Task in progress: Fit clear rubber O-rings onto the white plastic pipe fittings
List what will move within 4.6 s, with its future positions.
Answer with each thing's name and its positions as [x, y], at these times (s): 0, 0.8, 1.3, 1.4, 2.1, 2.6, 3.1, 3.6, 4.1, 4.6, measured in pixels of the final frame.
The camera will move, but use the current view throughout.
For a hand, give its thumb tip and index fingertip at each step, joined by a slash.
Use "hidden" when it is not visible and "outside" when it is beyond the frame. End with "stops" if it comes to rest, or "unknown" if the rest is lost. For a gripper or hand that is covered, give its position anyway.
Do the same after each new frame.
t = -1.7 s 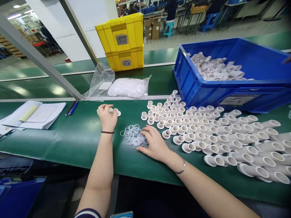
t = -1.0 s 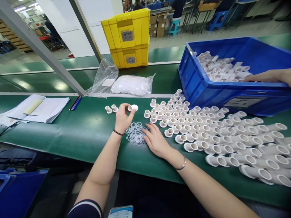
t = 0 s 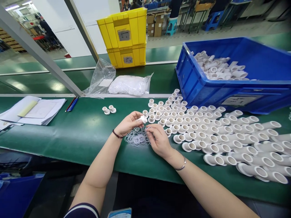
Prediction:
white plastic pipe fitting: [142, 120] [145, 124] [144, 123] [144, 123] [144, 123] [144, 123] [144, 123] [146, 124] [150, 132] [152, 133]
clear rubber O-ring: [145, 128] [148, 124] [148, 122] [148, 122] [147, 122] [147, 122] [148, 122] [150, 124] hidden hidden
left hand: [143, 120]/[143, 117] [148, 125]/[148, 122] [149, 127]/[147, 120] [149, 127]/[147, 120] [149, 126]/[147, 120] [150, 126]/[147, 120] [149, 125]/[147, 120] [151, 128]/[149, 123] [153, 138]/[153, 132] [156, 139]/[158, 130]
right hand: [149, 134]/[145, 131] [152, 131]/[149, 126] [151, 132]/[149, 124] [151, 132]/[148, 124] [149, 133]/[148, 122] [149, 133]/[147, 122] [149, 133]/[148, 122] [153, 129]/[156, 125] [156, 125]/[150, 126] [159, 124]/[153, 123]

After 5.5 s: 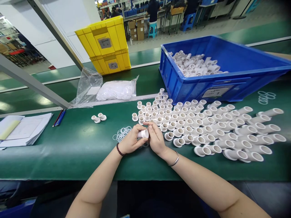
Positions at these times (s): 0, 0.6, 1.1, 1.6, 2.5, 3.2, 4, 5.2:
white plastic pipe fitting: [143, 134] [143, 134] [130, 124] [122, 117] [131, 114] stops
white plastic pipe fitting: [95, 119] [95, 119] [95, 119] [95, 119] [95, 119] [95, 119] [95, 119] [108, 129]
right hand: [150, 127]/[144, 124] [148, 128]/[142, 126] [143, 132]/[140, 127] [141, 135]/[140, 127] [132, 149]/[130, 136] [132, 148]/[130, 137] [133, 147]/[130, 140] [132, 151]/[129, 144]

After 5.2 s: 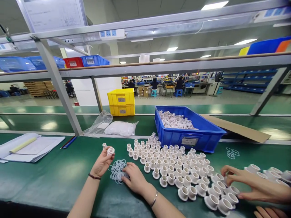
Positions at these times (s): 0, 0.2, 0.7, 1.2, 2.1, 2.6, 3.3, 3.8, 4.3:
white plastic pipe fitting: [110, 152] [127, 151] [123, 152] [122, 152] [129, 159] [128, 159] [128, 162] [130, 165] [132, 165]
clear rubber O-ring: hidden hidden hidden [124, 166] [130, 159] [129, 159] [130, 161] hidden hidden
left hand: [112, 154]/[110, 148] [126, 154]/[127, 149] [122, 151]/[126, 150] [122, 151]/[126, 148] [129, 160]/[130, 159] [129, 160]/[130, 161] [131, 163]/[131, 161] [131, 169]/[132, 164] [133, 168]/[136, 162]
right hand: [123, 179]/[122, 172] [123, 179]/[122, 172] [124, 174]/[122, 168] [127, 169]/[124, 166] [130, 163]/[130, 158] [129, 165]/[129, 159] [131, 161]/[132, 157] [134, 157]/[132, 164] [136, 155]/[134, 161]

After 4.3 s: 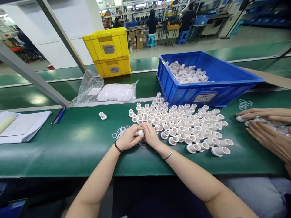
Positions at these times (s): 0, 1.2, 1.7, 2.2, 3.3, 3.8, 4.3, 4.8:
white plastic pipe fitting: [140, 133] [143, 133] [143, 134] [144, 135] [125, 120] [132, 118] stops
left hand: [142, 136]/[144, 130] [143, 137]/[144, 131] [143, 138]/[149, 137] [143, 139]/[150, 139] [125, 122]/[122, 112] [129, 122]/[127, 112] [111, 115]/[105, 109] [105, 117]/[104, 112]
right hand: [143, 123]/[140, 128] [146, 124]/[141, 129] [145, 124]/[142, 130] [144, 124]/[143, 133] [131, 148]/[130, 148] [131, 148]/[130, 148] [137, 134]/[134, 131] [139, 135]/[131, 132]

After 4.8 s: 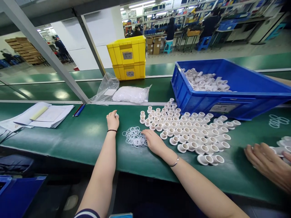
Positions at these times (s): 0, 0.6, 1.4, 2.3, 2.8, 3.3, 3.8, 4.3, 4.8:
white plastic pipe fitting: [115, 114] [127, 116] [139, 124] [141, 123] [146, 131] [146, 134] [149, 134] stops
clear rubber O-ring: hidden hidden [142, 134] [145, 130] [148, 130] hidden hidden hidden hidden
left hand: [118, 116]/[118, 111] [130, 117]/[127, 113] [141, 126]/[139, 121] [141, 123]/[143, 121] [150, 134]/[150, 129] [150, 138]/[150, 133] [151, 139]/[152, 132] [150, 137]/[150, 130] [150, 136]/[149, 129]
right hand: [148, 137]/[141, 133] [144, 137]/[140, 133] [144, 138]/[139, 135] [147, 134]/[145, 131] [151, 130]/[150, 128] [151, 130]/[147, 129] [153, 129]/[150, 126] [152, 129]/[147, 127] [155, 127]/[150, 127]

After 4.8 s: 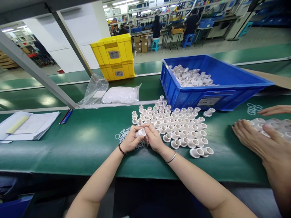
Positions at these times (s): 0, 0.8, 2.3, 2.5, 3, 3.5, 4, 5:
white plastic pipe fitting: [140, 133] [127, 121] [134, 117] stops
left hand: [142, 137]/[141, 130] [130, 120]/[127, 117] [130, 124]/[131, 117] [131, 124]/[131, 117] [133, 127]/[135, 122] [133, 128]/[136, 124] stops
right hand: [146, 127]/[141, 127] [145, 127]/[142, 125] [139, 133]/[137, 130] [139, 135]/[136, 130] [137, 135]/[134, 129] [136, 137]/[133, 129] [141, 131]/[137, 128] unknown

